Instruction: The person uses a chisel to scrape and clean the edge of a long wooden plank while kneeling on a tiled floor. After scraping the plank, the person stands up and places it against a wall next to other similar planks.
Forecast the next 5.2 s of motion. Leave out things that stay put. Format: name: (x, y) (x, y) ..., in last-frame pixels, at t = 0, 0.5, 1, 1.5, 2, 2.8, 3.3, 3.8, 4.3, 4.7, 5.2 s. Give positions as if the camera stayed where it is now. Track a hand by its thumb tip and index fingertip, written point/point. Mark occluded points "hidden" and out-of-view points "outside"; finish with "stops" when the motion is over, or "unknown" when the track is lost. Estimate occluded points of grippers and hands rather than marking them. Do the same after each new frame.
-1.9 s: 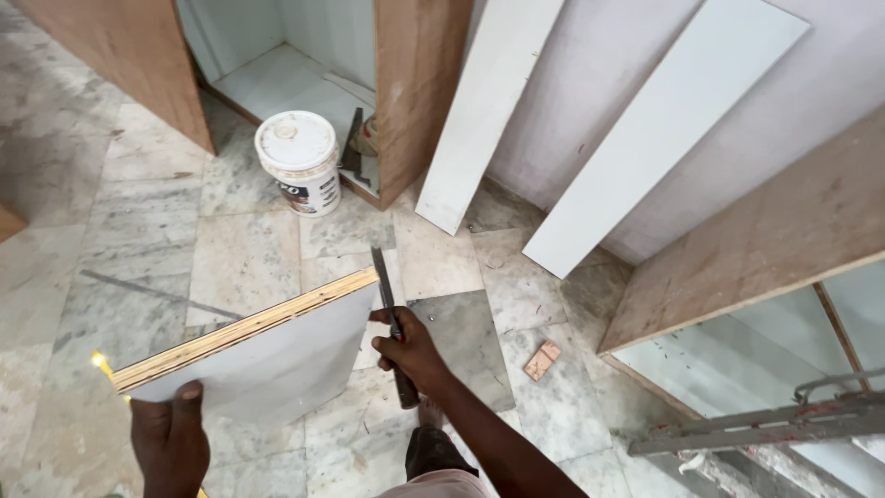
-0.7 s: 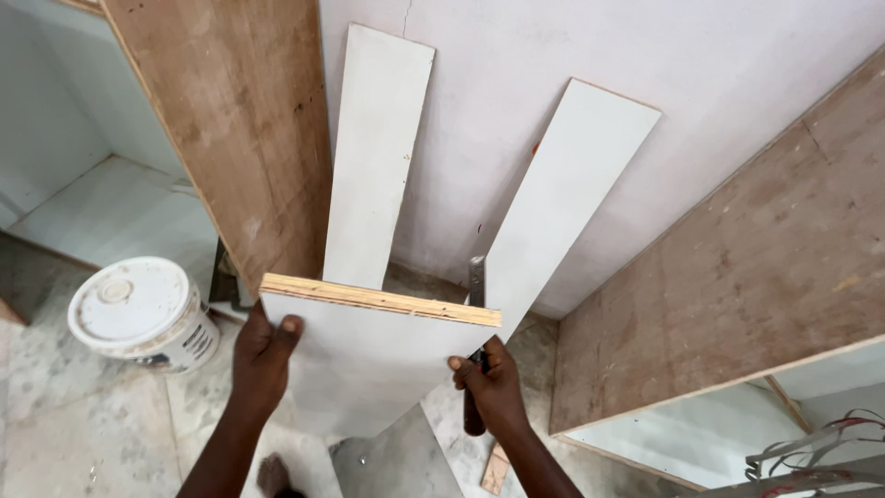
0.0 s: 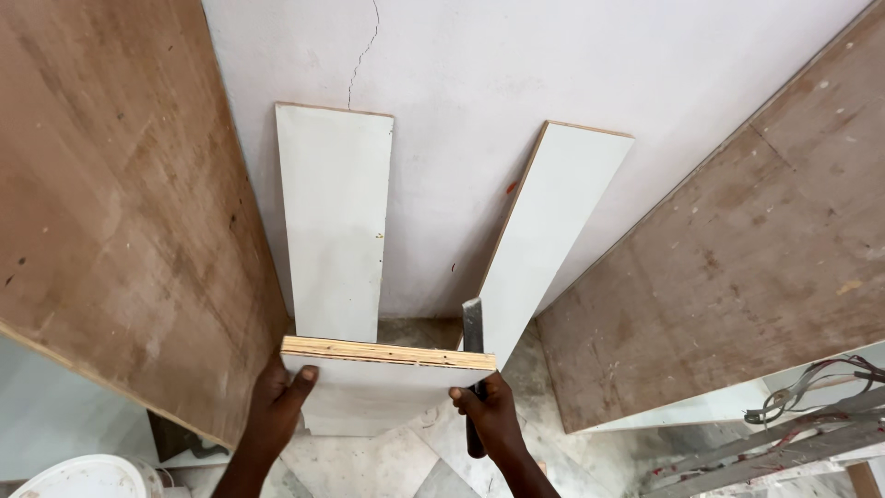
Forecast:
white laminated plywood plank: (383, 387) (371, 369) (366, 345) (372, 328) (377, 312) (383, 304) (385, 300) (386, 299) (380, 312) (320, 309) (326, 280)
wide steel chisel: (474, 376) (445, 365) (461, 362) (445, 268) (416, 231) (405, 250) (398, 239) (403, 255) (401, 255) (418, 256) (384, 221)
left hand: (311, 367)/(310, 340) (303, 357)/(302, 350) (257, 319)/(283, 331) (271, 309)/(292, 323) (290, 297)/(306, 312) (301, 299)/(315, 309) (302, 295)/(316, 307) (305, 295)/(318, 306) (313, 308)/(329, 323) (311, 294)/(318, 300) (270, 295)/(271, 297)
right hand: (452, 389)/(459, 376) (450, 376)/(433, 365) (453, 364)/(449, 360) (458, 270)/(457, 263) (420, 227)/(426, 223) (407, 237)/(409, 234) (409, 228)/(414, 230) (412, 246)/(415, 247) (404, 247)/(408, 247) (422, 255)/(432, 245) (423, 230)/(423, 235)

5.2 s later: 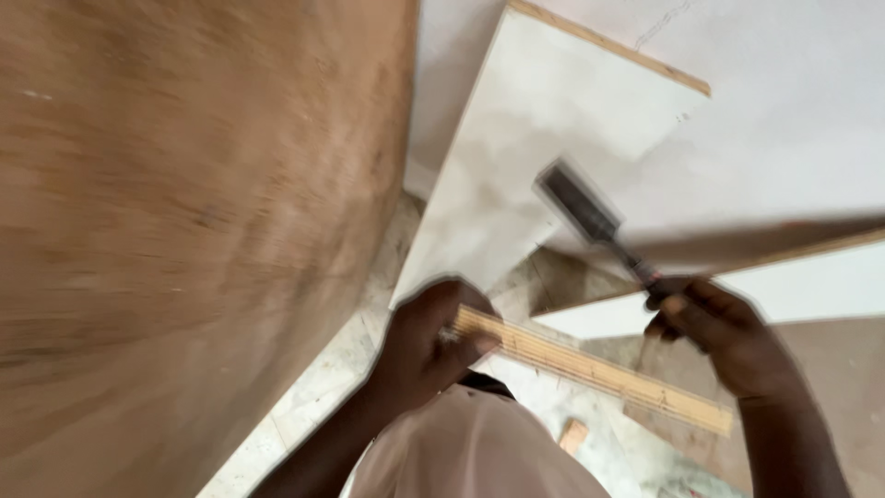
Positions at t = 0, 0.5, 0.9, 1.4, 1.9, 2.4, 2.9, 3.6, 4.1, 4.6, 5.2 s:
white laminated plywood plank: (588, 371) (535, 258) (535, 265) (611, 310) (633, 340) (554, 296) (532, 309) (508, 301) (517, 298) (474, 230) (463, 215)
white laminated plywood plank: (532, 145) (532, 145) (578, 117) (715, 266) (742, 312) (688, 245) (632, 248) (580, 233) (553, 200) (479, 113) (455, 101)
wide steel chisel: (619, 249) (786, 157) (782, 160) (859, 317) (867, 388) (695, 277) (787, 323) (755, 288) (737, 288) (647, 309) (621, 405)
left hand: (501, 334)/(486, 319) (516, 87)/(519, 91) (519, 58)/(501, 61) (630, 233)/(616, 227) (650, 293)/(620, 276) (575, 195)/(558, 196) (530, 229)/(515, 213) (465, 226)/(453, 230) (465, 206)/(447, 214) (391, 110)/(395, 95) (390, 88)/(399, 76)
right hand: (670, 303)/(656, 300) (736, 237)/(786, 232) (724, 260)/(778, 257) (789, 354)/(812, 356) (813, 400)/(830, 392) (702, 330)/(743, 325) (723, 334)/(709, 332) (692, 317)/(689, 312) (682, 328)/(681, 312) (605, 322)/(617, 312) (596, 422)/(601, 411)

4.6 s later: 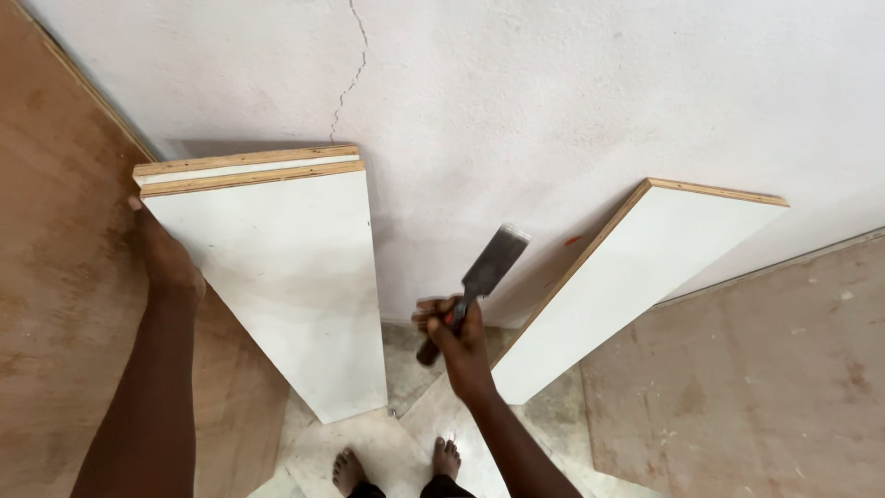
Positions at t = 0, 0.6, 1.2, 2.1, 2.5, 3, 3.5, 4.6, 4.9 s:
white laminated plywood plank: (297, 277) (295, 266) (321, 264) stops
white laminated plywood plank: (249, 166) (293, 145) (377, 125) stops
white laminated plywood plank: (629, 277) (629, 277) (629, 277) (613, 295) (562, 300) (472, 326) (402, 339) (758, 298) (647, 282)
wide steel chisel: (469, 293) (515, 389) (584, 376) (746, 424) (697, 376) (679, 353) (690, 359) outside (785, 241)
left hand: (128, 202)/(152, 181) (148, 175)/(172, 158) (238, 221)/(211, 215) (656, 222)/(627, 222) (554, 220)/(555, 220) (389, 293)/(393, 297) (356, 308)/(358, 310) (833, 298)/(790, 276) (702, 233)/(675, 225)
right hand: (432, 322)/(443, 307) (492, 418)/(498, 403) (560, 394)/(562, 382) (721, 415)/(720, 400) (679, 376)/(678, 354) (663, 363)/(658, 338) (675, 371)/(665, 350) (867, 292)/outside (762, 254)/(791, 232)

